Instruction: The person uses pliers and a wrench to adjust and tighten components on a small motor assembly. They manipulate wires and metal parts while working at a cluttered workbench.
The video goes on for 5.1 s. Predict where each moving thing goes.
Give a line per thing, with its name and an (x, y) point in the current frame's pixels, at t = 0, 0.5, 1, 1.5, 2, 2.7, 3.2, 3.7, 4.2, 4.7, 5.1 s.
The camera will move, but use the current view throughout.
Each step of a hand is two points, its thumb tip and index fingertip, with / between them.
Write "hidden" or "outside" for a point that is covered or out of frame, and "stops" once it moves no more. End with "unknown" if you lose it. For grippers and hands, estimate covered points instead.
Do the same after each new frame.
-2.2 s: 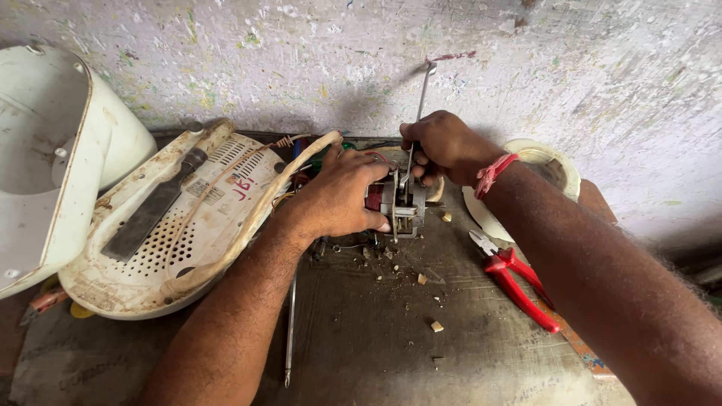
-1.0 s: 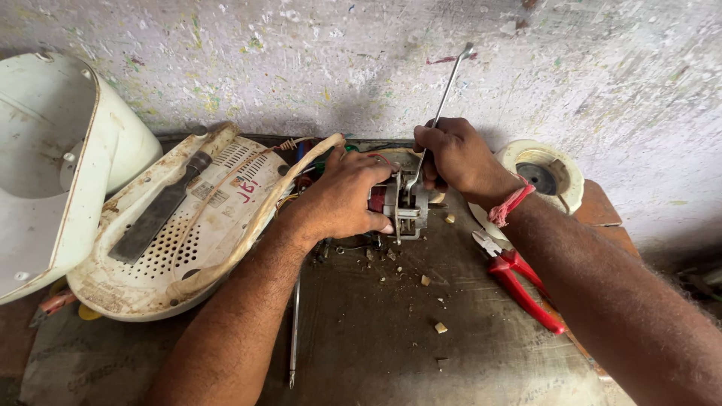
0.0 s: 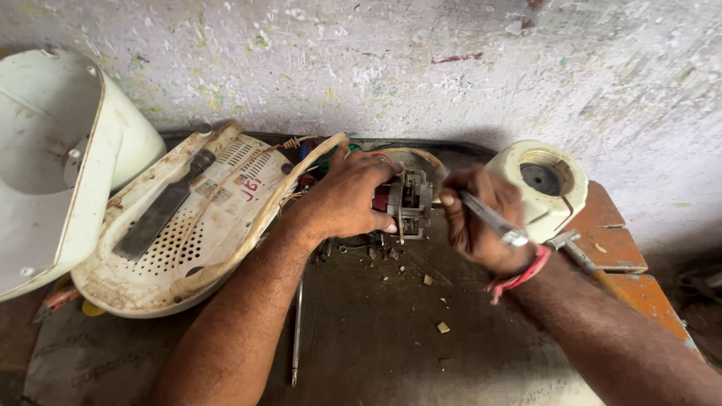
silver ring wrench: (474, 206) (443, 115) (423, 109) (414, 250) (468, 179) (433, 182) (432, 180) (453, 183) (495, 117) (497, 116) (453, 115)
left hand: (392, 233)/(394, 175) (392, 234)/(394, 171) (391, 235)/(391, 174) (384, 223)/(397, 163) (402, 224)/(404, 160) (403, 232)/(401, 162) (403, 238)/(402, 170) (403, 234)/(403, 167) (405, 235)/(404, 165) (403, 234)/(401, 165) (403, 238)/(412, 173)
right hand: (440, 198)/(445, 193) (425, 122)/(426, 155) (411, 124)/(418, 152) (419, 234)/(406, 226) (436, 195)/(439, 190) (406, 233)/(430, 174) (407, 236)/(412, 184) (441, 219)/(448, 182) (469, 96)/(446, 132) (502, 97)/(468, 135) (434, 116)/(431, 152)

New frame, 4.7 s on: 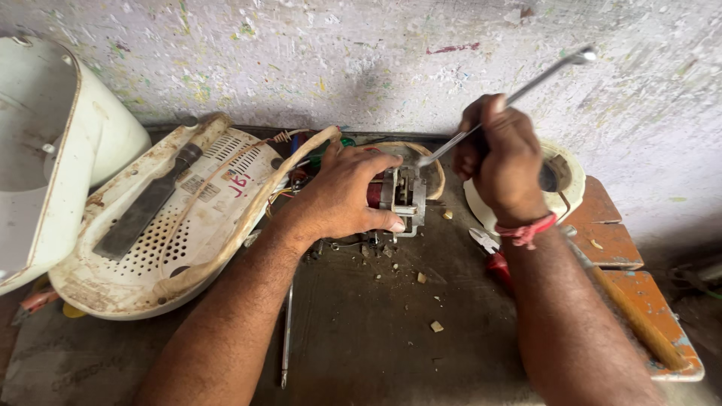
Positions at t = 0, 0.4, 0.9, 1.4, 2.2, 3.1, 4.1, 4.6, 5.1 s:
silver ring wrench: (496, 111) (451, 109) (429, 111) (401, 107) (445, 113) (433, 116) (483, 110) (469, 177) (466, 196)
red-handled pliers: (501, 267) (501, 267) (501, 267) (501, 267) (501, 267) (501, 267) (501, 267) (501, 267) (527, 287)
left hand: (398, 233)/(396, 161) (397, 237)/(407, 169) (399, 243)/(407, 173) (397, 242)/(401, 178) (401, 240)/(403, 164) (397, 245)/(406, 175) (398, 245)/(406, 180) (395, 200)/(397, 187) (388, 195)/(391, 192)
right hand: (502, 92)/(465, 131) (431, 110)/(428, 148) (410, 109)/(413, 144) (383, 120)/(402, 148) (430, 112)/(427, 145) (415, 116)/(419, 146) (464, 106)/(449, 139) (445, 171)/(438, 181) (450, 192)/(451, 188)

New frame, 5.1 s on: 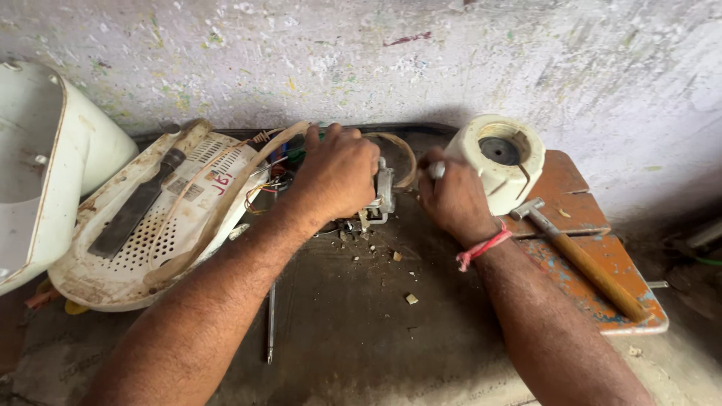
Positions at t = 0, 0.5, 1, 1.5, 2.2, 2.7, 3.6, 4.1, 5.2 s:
silver ring wrench: (433, 173) (422, 226) stops
red-handled pliers: (471, 240) (488, 250) (495, 247) (458, 186) (425, 186) (423, 186) (429, 197) (418, 196) (417, 196)
left hand: (362, 178)/(365, 174) (367, 184)/(369, 167) (363, 181)/(368, 171) (367, 179)/(368, 163) (391, 203)/(369, 166) (390, 203)/(369, 165) (391, 208)/(369, 169) stops
right hand: (419, 171)/(421, 166) (480, 273)/(494, 250) (486, 261)/(484, 256) (485, 190)/(448, 173) (469, 209)/(420, 180) (457, 213)/(423, 175) (476, 229)/(425, 194) (470, 226)/(420, 203) (469, 228)/(427, 207)

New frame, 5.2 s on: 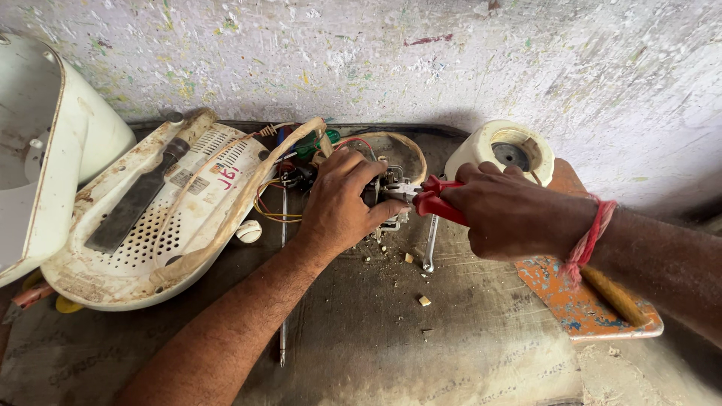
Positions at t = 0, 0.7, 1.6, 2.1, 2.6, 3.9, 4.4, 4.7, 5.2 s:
right hand: (486, 231)/(441, 208) (480, 225)/(438, 192) (472, 228)/(433, 179) (480, 235)/(442, 184) (499, 224)/(437, 201) (489, 235)/(436, 201) (496, 221)/(458, 206) (498, 219)/(460, 209) (476, 222)/(447, 177)

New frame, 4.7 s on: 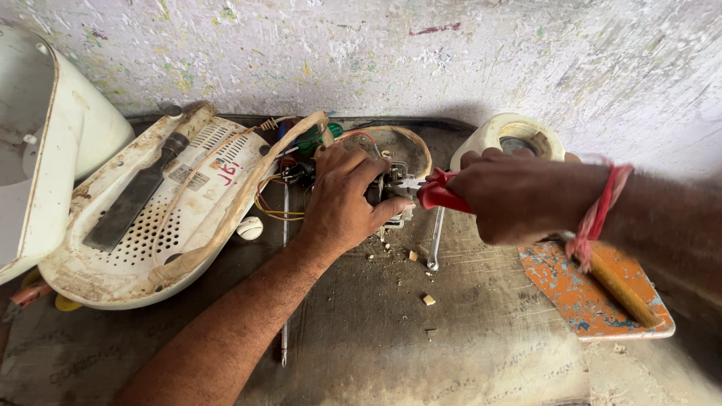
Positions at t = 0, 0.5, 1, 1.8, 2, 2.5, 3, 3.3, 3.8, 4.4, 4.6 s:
red-handled pliers: (446, 192) (453, 194) (450, 196) (454, 196) (448, 197) (457, 188) (451, 197) (454, 187) (453, 198) stops
right hand: (504, 218)/(465, 208) (481, 221)/(451, 175) (498, 229)/(452, 204) (497, 224)/(433, 192) (500, 231)/(444, 205) (473, 207)/(454, 164) (488, 229)/(424, 193) (466, 201)/(457, 158) (494, 231)/(446, 203) (493, 230)/(447, 185) (495, 231)/(445, 192)

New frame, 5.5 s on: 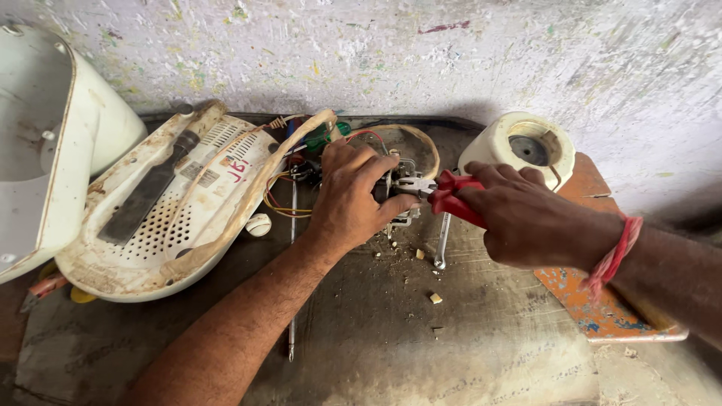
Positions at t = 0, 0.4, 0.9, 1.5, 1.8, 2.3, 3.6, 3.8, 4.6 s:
red-handled pliers: (459, 196) (463, 186) (461, 195) (455, 197) (472, 194) (457, 195) (461, 194) (463, 186) (473, 190)
right hand: (499, 229)/(445, 197) (474, 201)/(473, 164) (498, 226)/(446, 190) (494, 230)/(452, 203) (506, 218)/(472, 176) (499, 231)/(462, 207) (497, 224)/(442, 189) (475, 207)/(461, 173) (486, 208)/(464, 166)

